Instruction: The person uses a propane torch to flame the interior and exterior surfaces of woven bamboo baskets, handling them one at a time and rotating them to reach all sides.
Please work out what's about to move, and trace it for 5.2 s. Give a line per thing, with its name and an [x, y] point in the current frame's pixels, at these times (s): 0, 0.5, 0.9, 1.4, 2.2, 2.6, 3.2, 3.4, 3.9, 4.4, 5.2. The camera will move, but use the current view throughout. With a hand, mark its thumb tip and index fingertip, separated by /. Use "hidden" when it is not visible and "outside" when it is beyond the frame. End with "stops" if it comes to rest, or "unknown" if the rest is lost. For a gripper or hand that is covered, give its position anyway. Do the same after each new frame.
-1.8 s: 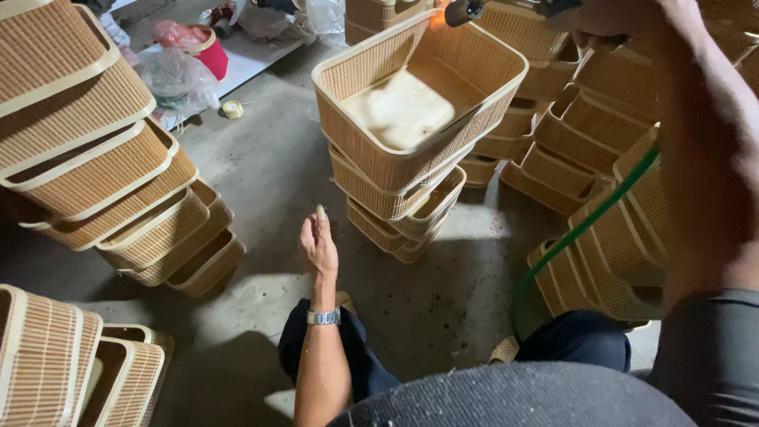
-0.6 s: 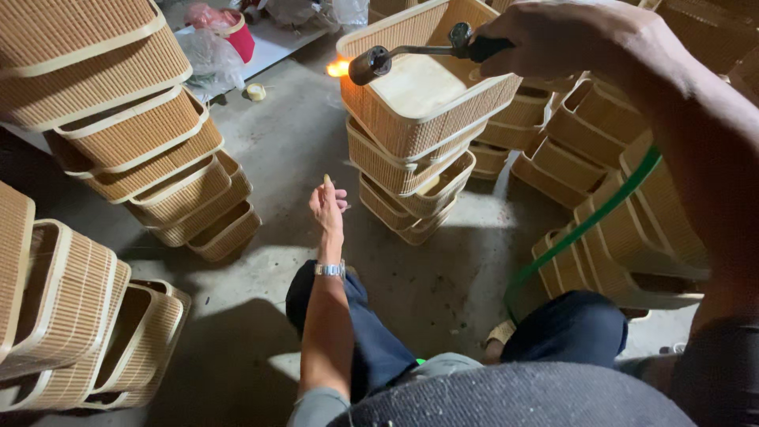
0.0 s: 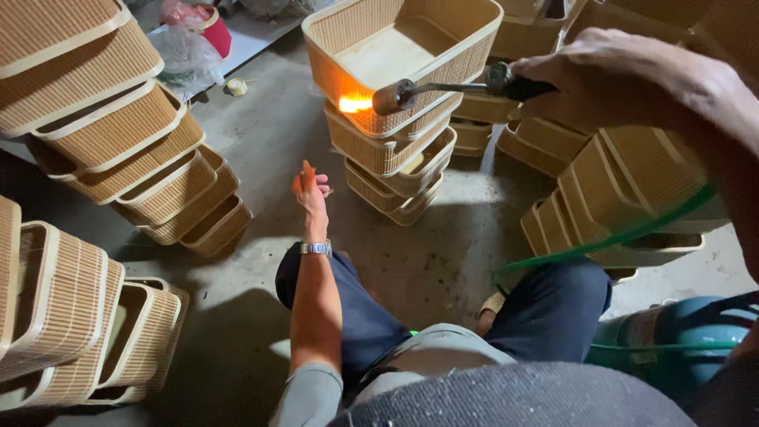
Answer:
propane torch with green hose: [463, 87] [552, 119] [545, 122] [587, 117] [539, 103] [523, 73] [521, 94] [499, 83] [505, 117] [509, 160] [501, 133]
woven bamboo basket: [401, 57] [401, 57] [396, 47] [364, 47] [281, 85] [304, 73] [259, 73] [271, 80] [268, 81] [251, 53] [274, 50]
left hand: [305, 167]/[315, 171] [358, 147]/[340, 131] [439, 75]/[416, 82] [307, 31]/[296, 42] [202, 121]/[211, 135] [241, 128]/[247, 137] [274, 152]/[278, 151] [280, 158]/[283, 154] [275, 151]/[276, 139] [264, 133]/[268, 112] [253, 130]/[268, 122]
right hand: [524, 112]/[516, 85] [568, 171]/[576, 155] [560, 173]/[570, 154] [611, 188]/[608, 189] [573, 170]/[563, 151] [548, 152]/[545, 129] [553, 161]/[549, 127] [537, 147]/[530, 120] [550, 178]/[541, 148] [548, 220]/[544, 196] [534, 189]/[532, 163]

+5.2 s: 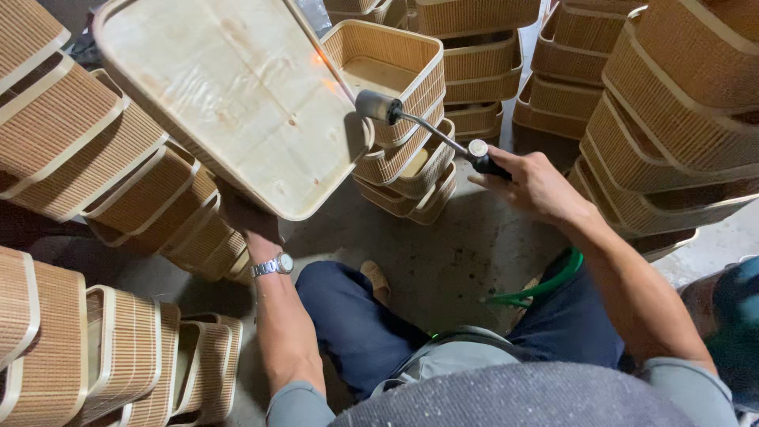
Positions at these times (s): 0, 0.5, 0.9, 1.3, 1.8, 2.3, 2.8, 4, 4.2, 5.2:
propane torch with green hose: [435, 132] [410, 77] [325, 88] [346, 141] [378, 176] [387, 179] [439, 141] [526, 80] [527, 78] [409, 44]
woven bamboo basket: [235, 101] [265, 105] [283, 111] [269, 113] [243, 112] [236, 113] [220, 115] [284, 121] [292, 135] [341, 87]
left hand: [220, 181]/[237, 168] [236, 187]/[250, 174] [236, 200]/[252, 181] [237, 190]/[248, 176] [219, 176]/[239, 156] [224, 186]/[235, 164] [209, 182]/[232, 158] [196, 161]/[195, 157] [231, 176]/[222, 175] [301, 192]/[299, 188]
right hand: [480, 178]/[475, 153] [444, 125]/[445, 103] [387, 134]/[401, 122] [411, 175]/[414, 159] [449, 204]/[426, 169] [455, 213]/[439, 188] [489, 193]/[486, 179] [581, 133]/[588, 147] [586, 128]/[585, 128] [451, 111]/[453, 76]

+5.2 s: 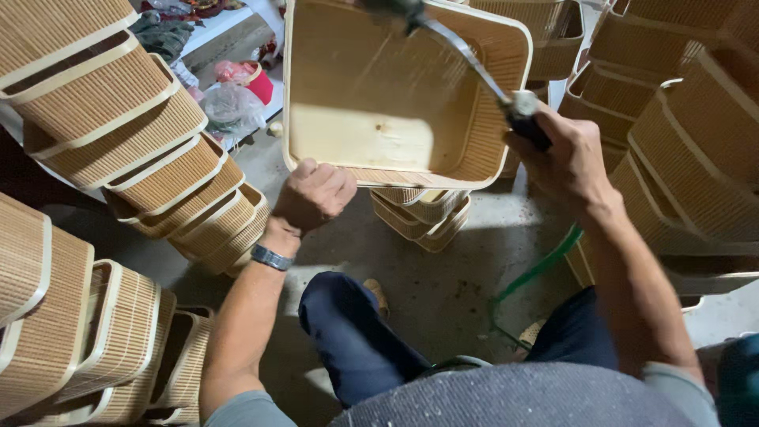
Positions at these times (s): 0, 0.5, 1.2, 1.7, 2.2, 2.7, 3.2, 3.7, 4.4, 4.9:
propane torch with green hose: [477, 65] [577, 34] [474, 61] [395, 161] [417, 215] [466, 187] [437, 127] [560, 98] [579, 132] [567, 138]
woven bamboo basket: [401, 95] [399, 107] [422, 218] [368, 158] [300, 140] [295, 139] [335, 140] [364, 82] [386, 70] [387, 48]
left hand: [344, 186]/[343, 182] [397, 217]/[394, 208] [358, 215]/[361, 201] [339, 206]/[326, 189] [297, 198]/[264, 186] [292, 198]/[258, 193] [312, 201]/[278, 177] [305, 72]/[302, 67] [409, 119]/[395, 90] [396, 99]/[383, 83]
right hand: [505, 133]/[513, 100] [545, 115]/[562, 117] [479, 128]/[513, 112] [435, 208]/[440, 185] [461, 260]/[461, 227] [507, 241]/[509, 213] [475, 186]/[480, 153] [569, 181]/[583, 148] [586, 204]/[596, 177] [575, 207]/[583, 189]

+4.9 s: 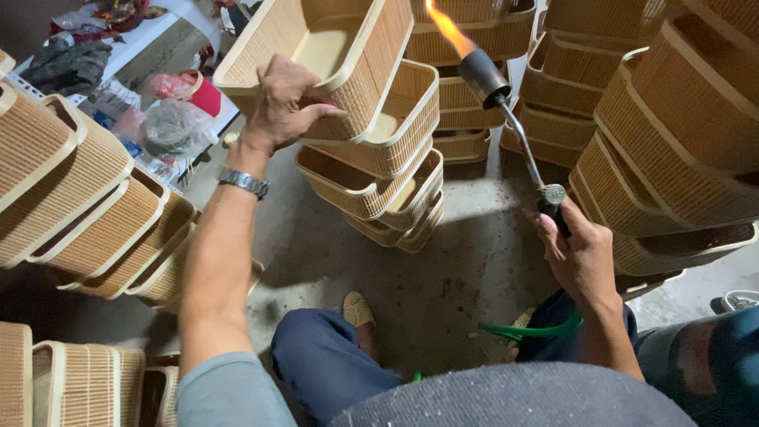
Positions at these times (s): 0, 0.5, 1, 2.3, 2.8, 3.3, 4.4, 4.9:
propane torch with green hose: [523, 142] [517, 137] [522, 147] [409, 161] [415, 162] [475, 162] [491, 188] [493, 205]
woven bamboo basket: [320, 57] [333, 69] stops
woven bamboo basket: hidden hidden hidden outside outside outside [315, 102] [280, 100]
left hand: [336, 117]/[318, 100] [388, 156]/[388, 145] [379, 142]/[380, 125] outside outside [200, 380]/outside [291, 132]/[265, 110] [233, 171]/[206, 137]
right hand: [541, 217]/[546, 195] [534, 213]/[533, 203] [536, 220]/[541, 212] [452, 233]/[459, 235] [459, 234]/[464, 232] [503, 236]/[507, 231] [522, 272]/[528, 235] [533, 291]/[531, 253]

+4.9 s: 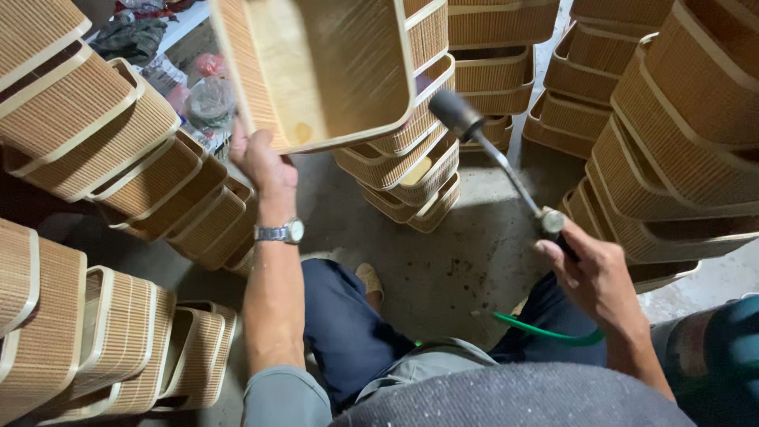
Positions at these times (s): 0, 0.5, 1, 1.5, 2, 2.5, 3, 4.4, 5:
propane torch with green hose: [508, 170] [465, 173] [445, 116] [456, 83] [493, 77] [563, 58] [584, 50] [438, 22] [446, 29]
woven bamboo basket: [318, 65] [259, 77] [240, 88] [239, 98] [275, 112] [332, 116] [365, 125] [460, 150] [345, 125]
left hand: [271, 133]/[249, 101] [221, 159]/[187, 122] [205, 182]/[170, 148] [196, 188]/[164, 159] [188, 191]/[169, 160] [216, 158]/[205, 123] [253, 148]/[249, 116] [441, 264]/[390, 230] [386, 232]/[383, 224]
right hand: [540, 250]/[541, 214] [507, 244]/[506, 205] [492, 183]/[489, 150] [508, 140]/[506, 131] [542, 141]/[549, 135] [639, 130]/[634, 115] [652, 134]/[649, 120] [516, 64]/[524, 53] [463, 106]/[494, 77]

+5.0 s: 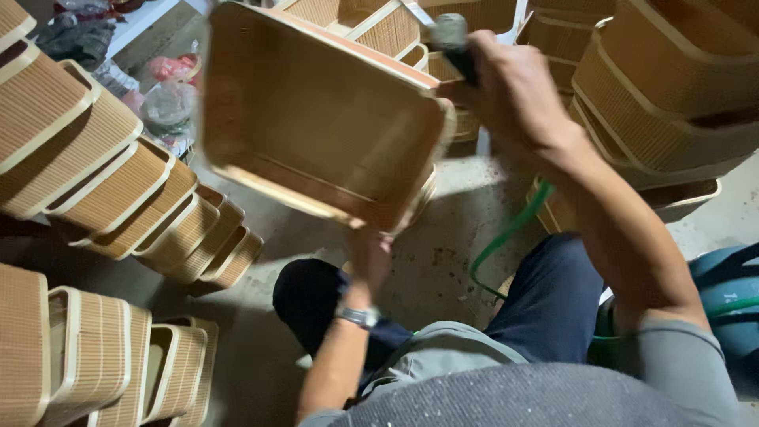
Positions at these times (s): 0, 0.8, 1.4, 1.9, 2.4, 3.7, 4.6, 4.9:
propane torch with green hose: [421, 14] [422, 153] [408, 114] [392, 51] [352, 77] [439, 118] [457, 105] [476, 112]
woven bamboo basket: [323, 119] [168, 104] [206, 106] [230, 107] [260, 112] [246, 113] [228, 125] [241, 123]
left hand: [370, 226]/[367, 218] [254, 212]/[237, 198] [257, 217]/[237, 203] [263, 217]/[250, 206] [277, 221]/[256, 206] [231, 223]/[212, 201] [204, 212]/[194, 199] [139, 192]/[136, 181]
right hand: [442, 94]/[471, 63] [481, 207]/[478, 187] [460, 176]/[458, 156] [448, 121]/[446, 107] [416, 144]/[412, 119] [491, 183]/[498, 189] [506, 168]/[508, 176] [535, 169]/[533, 174]

